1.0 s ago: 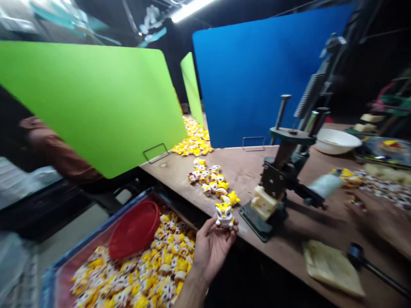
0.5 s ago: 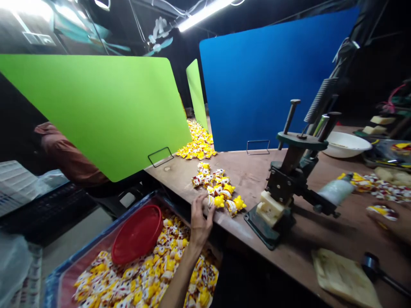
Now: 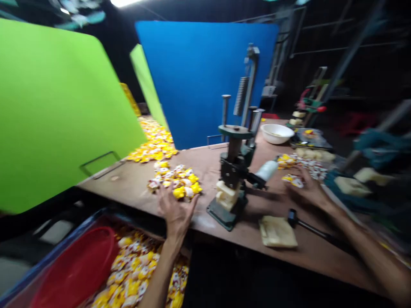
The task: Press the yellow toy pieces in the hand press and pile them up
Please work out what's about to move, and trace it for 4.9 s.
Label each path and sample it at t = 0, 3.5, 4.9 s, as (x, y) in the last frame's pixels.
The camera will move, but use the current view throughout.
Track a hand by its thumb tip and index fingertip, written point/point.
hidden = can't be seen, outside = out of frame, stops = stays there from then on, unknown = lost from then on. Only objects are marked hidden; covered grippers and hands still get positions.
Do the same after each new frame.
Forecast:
yellow and white lion toy: (293, 181) (151, 175) hidden
hand press lever with white grip: (266, 171) (266, 171) (248, 201)
left hand: (197, 196)/(175, 184) (165, 172)/(159, 173) unknown
right hand: (281, 175)/(285, 168) (277, 189)/(279, 182) (234, 206)/(227, 223)

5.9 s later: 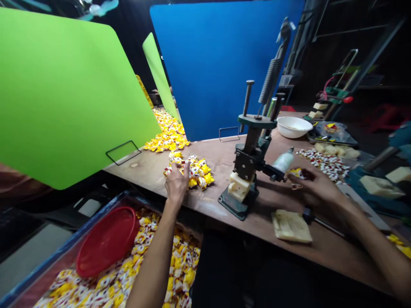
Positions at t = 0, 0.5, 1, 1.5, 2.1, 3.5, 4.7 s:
yellow and white lion toy: (297, 174) (235, 209) (236, 189) (230, 194) (235, 193) (183, 188) hidden
hand press lever with white grip: (283, 162) (283, 162) (283, 162) (277, 189) (280, 160) stops
left hand: (186, 163)/(180, 167) (233, 218)/(223, 205) (239, 197)/(234, 186) (242, 203)/(235, 195) (234, 193)/(224, 190) (181, 186)/(178, 183) (187, 183)/(182, 167)
right hand: (290, 178)/(292, 174) (250, 214)/(245, 196) (294, 170)/(285, 172) (234, 227)/(242, 222) (293, 182)/(286, 183) (262, 226)/(259, 217) (191, 189)/(194, 169)

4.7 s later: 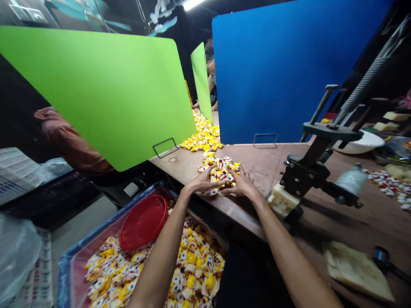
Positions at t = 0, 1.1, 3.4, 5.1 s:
red plastic basin: (144, 221) (144, 221) (144, 221) (126, 179)
bunch of yellow lion toys: (222, 177) (228, 176) (182, 276) hidden
left hand: (223, 184)/(217, 167) (229, 180)/(222, 171) (173, 284)/(176, 274) (140, 204)/(139, 202)
right hand: (224, 191)/(228, 171) (234, 174)/(238, 170) (190, 265)/(193, 255) (229, 188)/(235, 176)

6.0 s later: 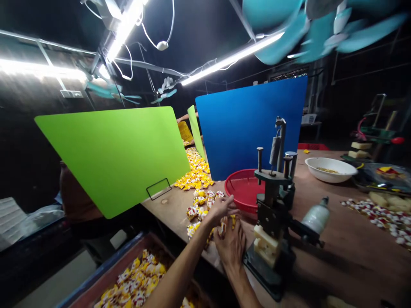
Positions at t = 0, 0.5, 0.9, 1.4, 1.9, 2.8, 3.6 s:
red plastic basin: (247, 189) (268, 189) stops
bunch of yellow lion toys: (204, 228) (209, 218) (208, 219) (205, 232) outside hidden hidden
bunch of yellow lion toys: (204, 200) (204, 200) (204, 200) (204, 200) (204, 200) (206, 200) (173, 212)
right hand: (221, 228)/(229, 217) (219, 227)/(222, 206) (218, 222)/(218, 204) (220, 231)/(217, 216) outside/(156, 302) unknown

